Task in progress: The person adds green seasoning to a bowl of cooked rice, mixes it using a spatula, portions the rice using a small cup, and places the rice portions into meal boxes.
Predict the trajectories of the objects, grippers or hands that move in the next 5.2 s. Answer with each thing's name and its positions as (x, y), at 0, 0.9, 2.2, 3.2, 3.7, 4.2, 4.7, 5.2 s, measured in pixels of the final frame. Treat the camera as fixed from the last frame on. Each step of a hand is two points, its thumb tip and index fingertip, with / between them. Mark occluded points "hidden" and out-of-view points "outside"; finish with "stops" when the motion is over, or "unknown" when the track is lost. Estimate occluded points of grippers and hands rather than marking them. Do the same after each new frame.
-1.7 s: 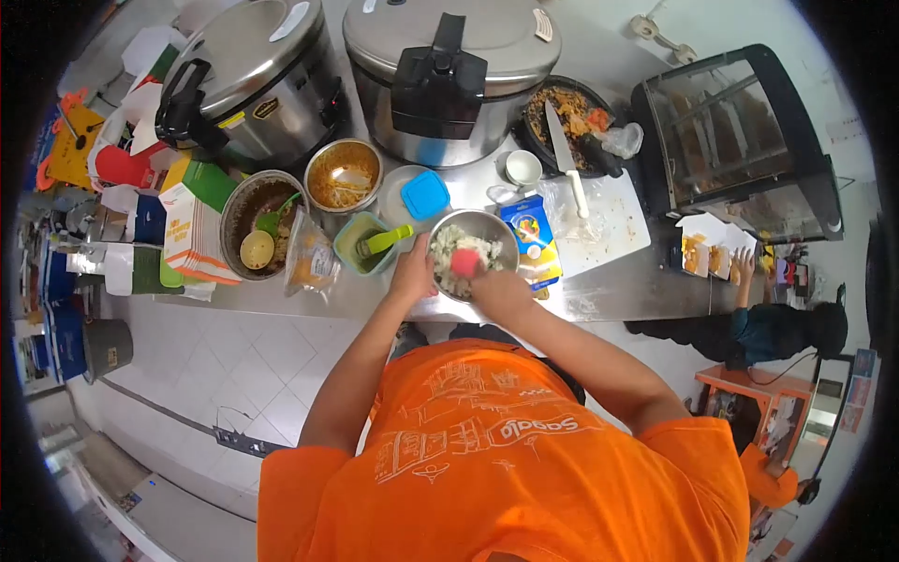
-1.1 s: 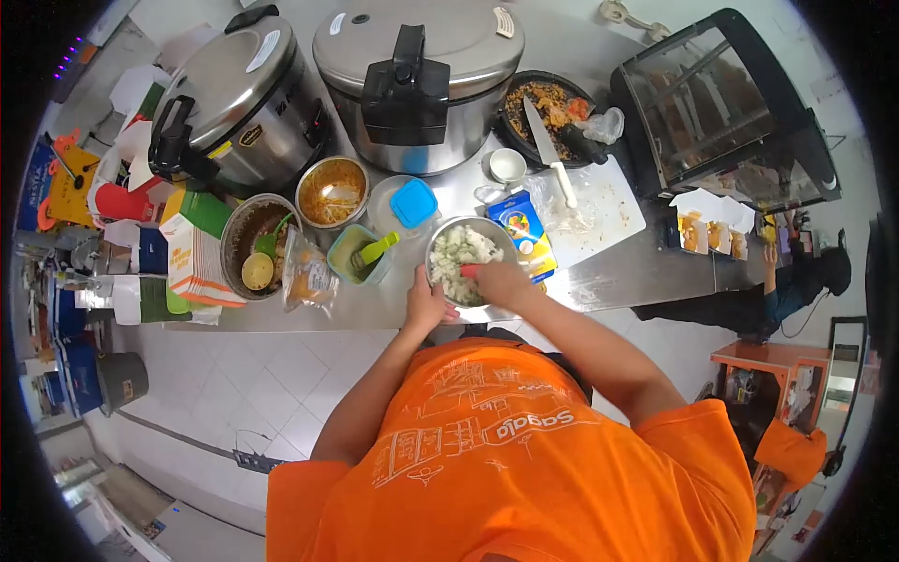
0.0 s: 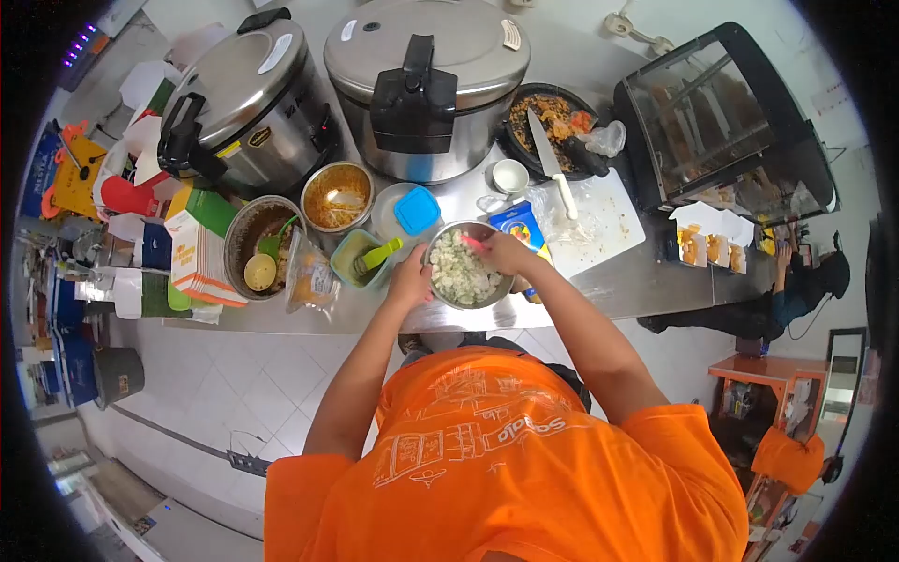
pink rice spatula: (475, 244) (472, 272) (484, 247) (465, 268) (486, 270) (465, 279) (485, 248) (469, 250)
left hand: (429, 263)/(428, 246) (442, 284)/(429, 264) (432, 287)/(428, 267) (432, 273)/(429, 260) (426, 262)/(421, 244) (417, 273)/(411, 257) (426, 280)/(416, 264) (429, 280)/(422, 265)
right hand: (480, 251)/(477, 241) (491, 282)/(481, 276) (502, 263)/(507, 263) (468, 283)/(469, 281) (495, 272)/(501, 272) (488, 278)/(484, 292) (505, 259)/(511, 264) (492, 264)/(495, 260)

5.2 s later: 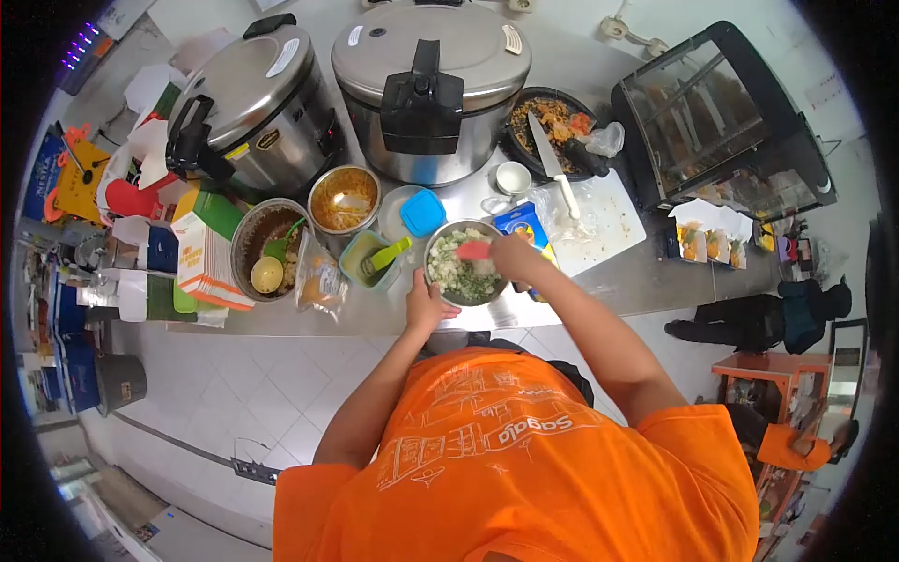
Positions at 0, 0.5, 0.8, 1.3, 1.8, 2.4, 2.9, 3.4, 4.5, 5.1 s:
pink rice spatula: (475, 250) (506, 277) (513, 287) (501, 297) (472, 272) (488, 248) (496, 268) (479, 242) (477, 245) (475, 278)
steel mixing bowl of rice: (468, 263) (486, 266) (486, 266) (486, 266) (490, 263) (483, 260) (485, 263) (475, 263) stops
left hand: (437, 280)/(429, 266) (428, 272)/(428, 256) (418, 262)/(418, 252) (449, 266)/(447, 254) (454, 279)/(450, 276) (449, 264)/(444, 254) (447, 249)/(445, 234) (447, 281)/(439, 255) (437, 278)/(431, 254) (433, 260)/(433, 244)
right hand: (498, 264)/(501, 260) (512, 269)/(527, 278) (532, 284)/(537, 288) (525, 299)/(529, 303) (481, 291)/(484, 291) (506, 260)/(506, 263) (507, 283)/(507, 281) (494, 260)/(496, 258) (488, 253)/(492, 262) (491, 294)/(492, 285)

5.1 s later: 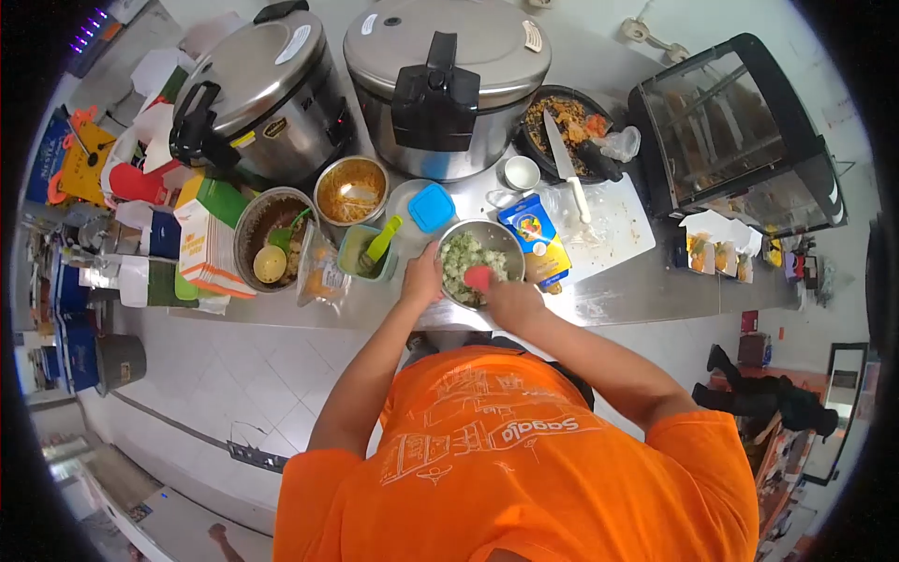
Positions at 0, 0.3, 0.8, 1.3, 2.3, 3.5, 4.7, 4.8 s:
pink rice spatula: (480, 278) (477, 272) (498, 241) (473, 278) (499, 283) (520, 258) stops
steel mixing bowl of rice: (480, 263) (481, 262) (478, 264) (474, 262) (516, 258) (532, 260) stops
small white cup: (521, 173) (521, 173) (521, 173) (521, 173) (521, 173) (451, 300) (437, 276) (431, 262)
left hand: (439, 258)/(440, 241) (440, 252)/(440, 234) (438, 249)/(438, 230) (436, 237)/(439, 223) (455, 234)/(459, 221) (440, 279)/(450, 273) (425, 257)/(425, 245) (442, 253)/(430, 239)
right hand: (497, 296)/(498, 287) (496, 284)/(498, 281) (517, 258)/(515, 259) (487, 299)/(488, 295) (509, 300)/(507, 297) (530, 269)/(534, 273) (518, 268)/(526, 275) (525, 267)/(531, 276)

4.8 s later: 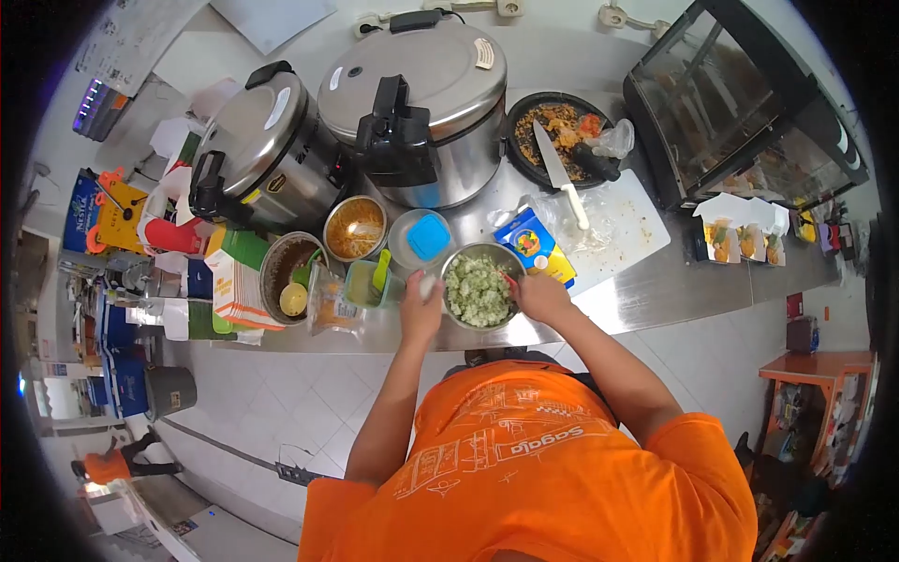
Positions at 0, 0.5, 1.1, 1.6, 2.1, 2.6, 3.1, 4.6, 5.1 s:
pink rice spatula: (510, 281) (475, 281) (470, 278) (488, 266) (457, 283) (497, 259) (481, 281) (605, 286) (742, 279)
small white cup: (427, 288) (430, 290) (451, 282) (453, 288) (446, 287) (421, 286) (425, 299) (545, 265) (715, 241)
left hand: (434, 279)/(424, 267) (437, 278)/(427, 272) (446, 271)/(444, 263) (436, 273)/(447, 265) (441, 272)/(437, 262) (422, 273)/(413, 265) (421, 281)/(417, 276) (527, 248)/(541, 236) (721, 224)/(718, 222)
right hand: (518, 284)/(528, 291) (488, 298)/(490, 296) (483, 299)/(482, 287) (515, 294)/(521, 286) (473, 285)/(480, 291) (514, 271)/(516, 274) (496, 285)/(500, 279) (616, 301)/(603, 293) (742, 297)/(745, 292)

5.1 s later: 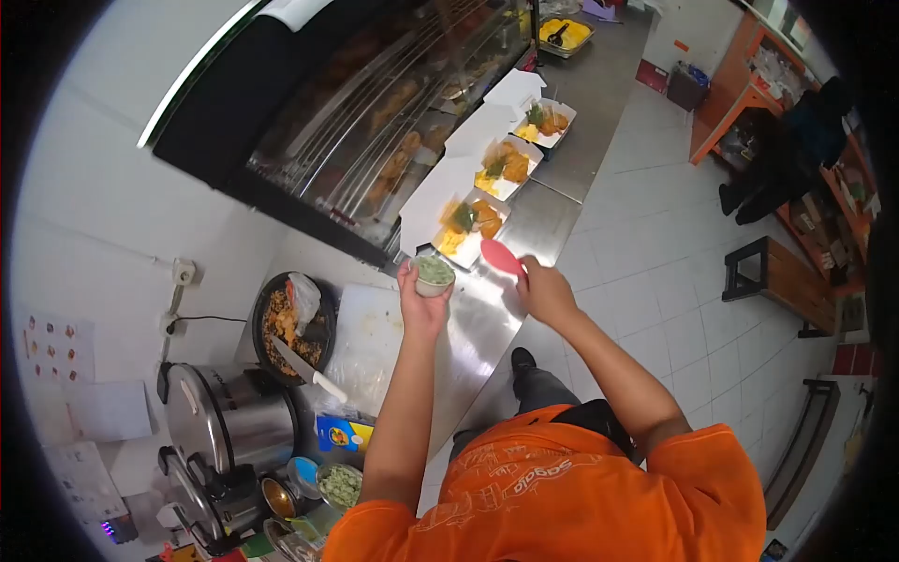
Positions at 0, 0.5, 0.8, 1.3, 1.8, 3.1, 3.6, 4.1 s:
pink rice spatula: (503, 259) (530, 237) (526, 240) (453, 238) (444, 249) (349, 477) (338, 472) (307, 496)
small white cup: (433, 275) (469, 234) (397, 275) (356, 502) (340, 537) (325, 510) (316, 516) (324, 512)
left hand: (412, 264)/(414, 256) (482, 241)/(471, 218) (413, 267)/(391, 256) (360, 492)/(346, 488) (346, 531)/(334, 526) (315, 516)/(313, 498) (312, 512)/(306, 507) (310, 518)/(312, 502)
right hand: (522, 277)/(525, 259) (547, 254)/(546, 244) (544, 252)/(542, 246) (474, 242)/(468, 232) (450, 232)/(455, 228) (348, 478)/(354, 473) (338, 473)/(342, 466) (314, 493)/(320, 490)

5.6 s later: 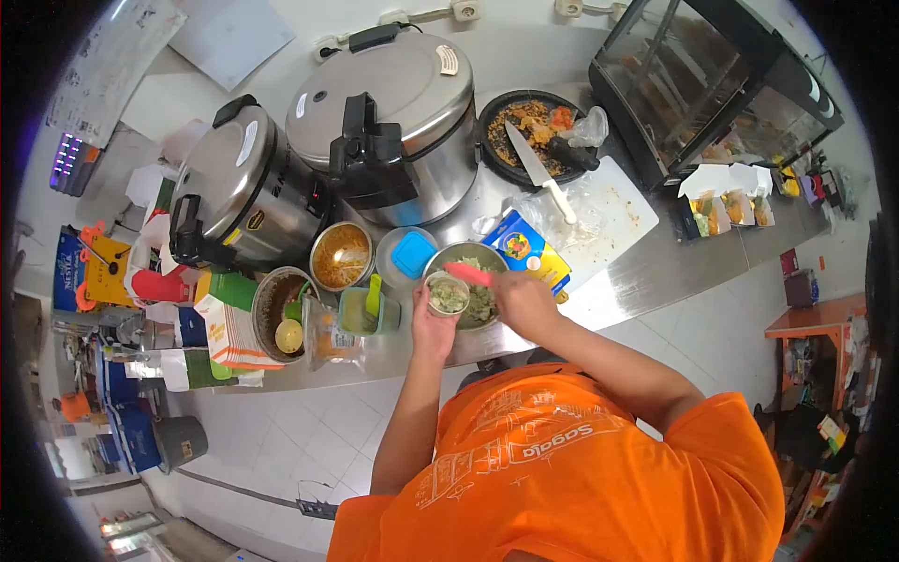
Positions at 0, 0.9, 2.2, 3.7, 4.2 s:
pink rice spatula: (471, 274) (454, 293) (450, 292) (743, 312) (751, 211)
small white cup: (447, 295) (429, 317) (450, 302) (742, 213) (709, 215)
left hand: (424, 283)/(434, 272) (412, 301)/(423, 296) (428, 289)/(432, 277) (746, 221)/(745, 207) (714, 222)/(708, 203)
right hand: (504, 291)/(492, 273) (470, 309)/(470, 304) (469, 306)/(460, 301) (745, 321)/(745, 318) (755, 224)/(752, 221)

